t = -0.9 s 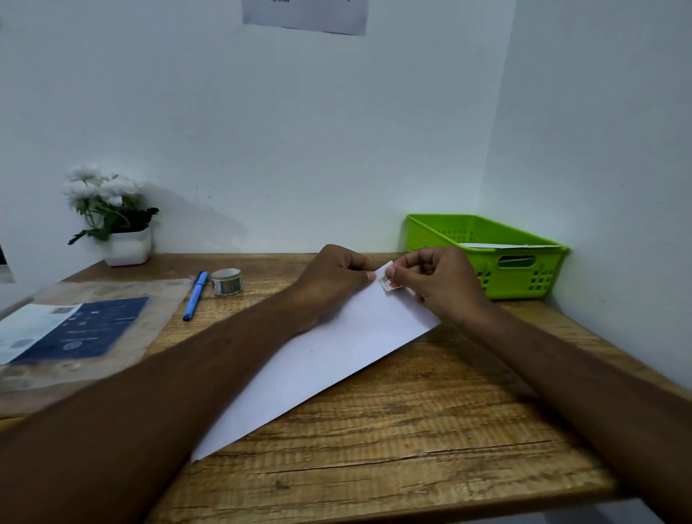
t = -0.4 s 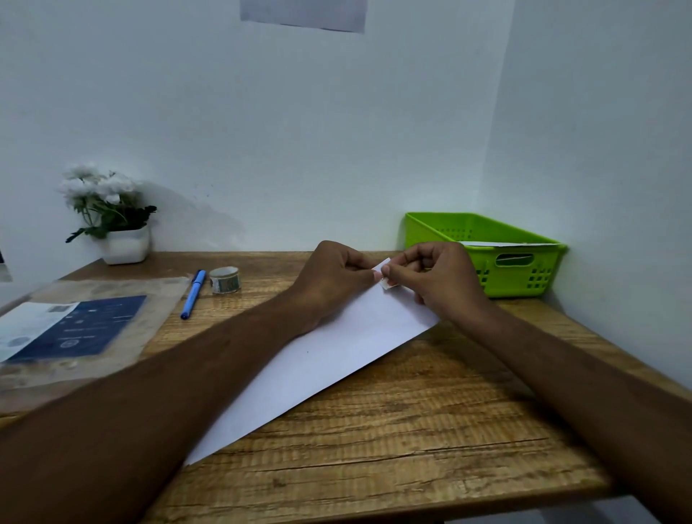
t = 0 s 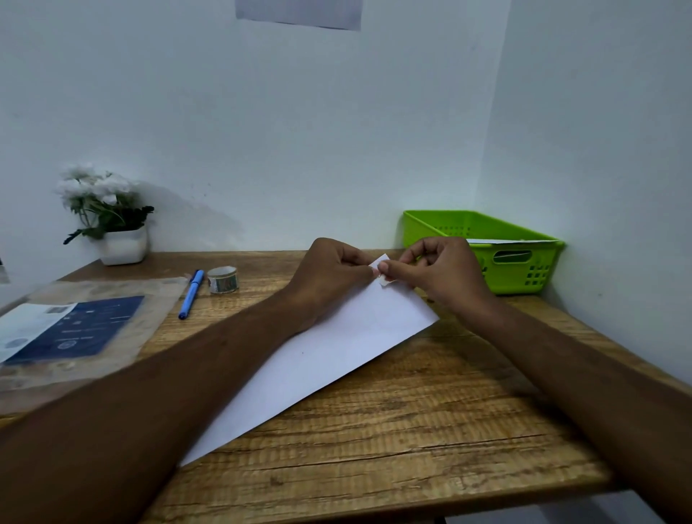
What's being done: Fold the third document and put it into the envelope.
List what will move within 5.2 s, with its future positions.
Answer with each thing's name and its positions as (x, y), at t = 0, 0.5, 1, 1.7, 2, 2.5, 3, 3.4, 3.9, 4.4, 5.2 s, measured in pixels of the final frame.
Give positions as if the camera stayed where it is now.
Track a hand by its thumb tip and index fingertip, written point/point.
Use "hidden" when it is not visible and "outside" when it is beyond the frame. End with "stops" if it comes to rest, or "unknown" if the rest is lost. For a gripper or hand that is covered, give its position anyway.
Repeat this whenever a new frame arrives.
white envelope: (308, 349) (305, 344) (305, 348) (306, 353) (314, 345) (347, 274) (370, 244) (358, 252) (369, 212) (405, 200) (518, 233)
small orange and white stamp: (386, 274) (379, 271) (378, 276) (382, 284) (387, 279) (428, 248) (426, 248) (399, 270) (410, 265) (441, 256) hidden
left hand: (381, 269)/(381, 273) (369, 259)/(372, 264) (366, 269)/(373, 258) (353, 279)/(367, 243) (359, 274)/(365, 241) (416, 289)/(374, 297) (391, 265)/(377, 277) (359, 275)/(352, 265) (366, 272)/(348, 229) (396, 258)/(380, 213) (520, 244)/(489, 247)
right hand: (377, 263)/(403, 271) (376, 271)/(380, 277) (377, 287)/(377, 276) (377, 301)/(374, 285) (384, 293)/(379, 283) (433, 254)/(425, 245) (419, 251)/(419, 237) (409, 262)/(390, 263) (418, 261)/(407, 241) (449, 255)/(444, 234) (580, 229)/(566, 223)

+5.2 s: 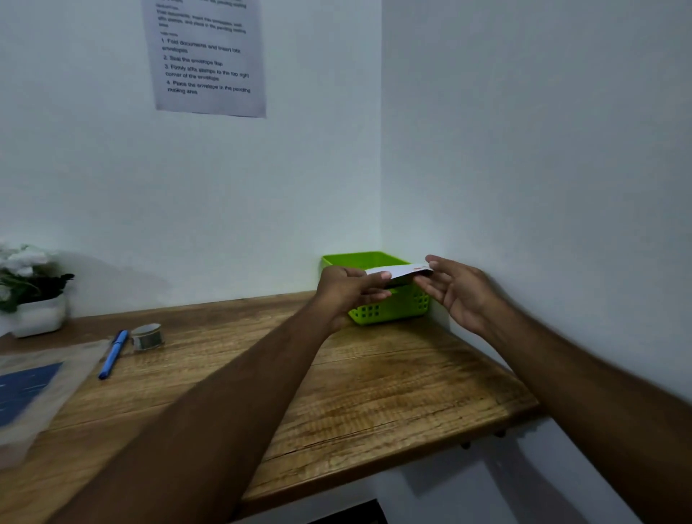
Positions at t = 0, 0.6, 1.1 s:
white envelope: (389, 271) (386, 274) (370, 277)
left hand: (387, 280)/(373, 284) (374, 289)/(371, 283) (367, 305)/(355, 270)
right hand: (429, 265)/(423, 260) (418, 275)/(414, 273) (393, 283)/(385, 275)

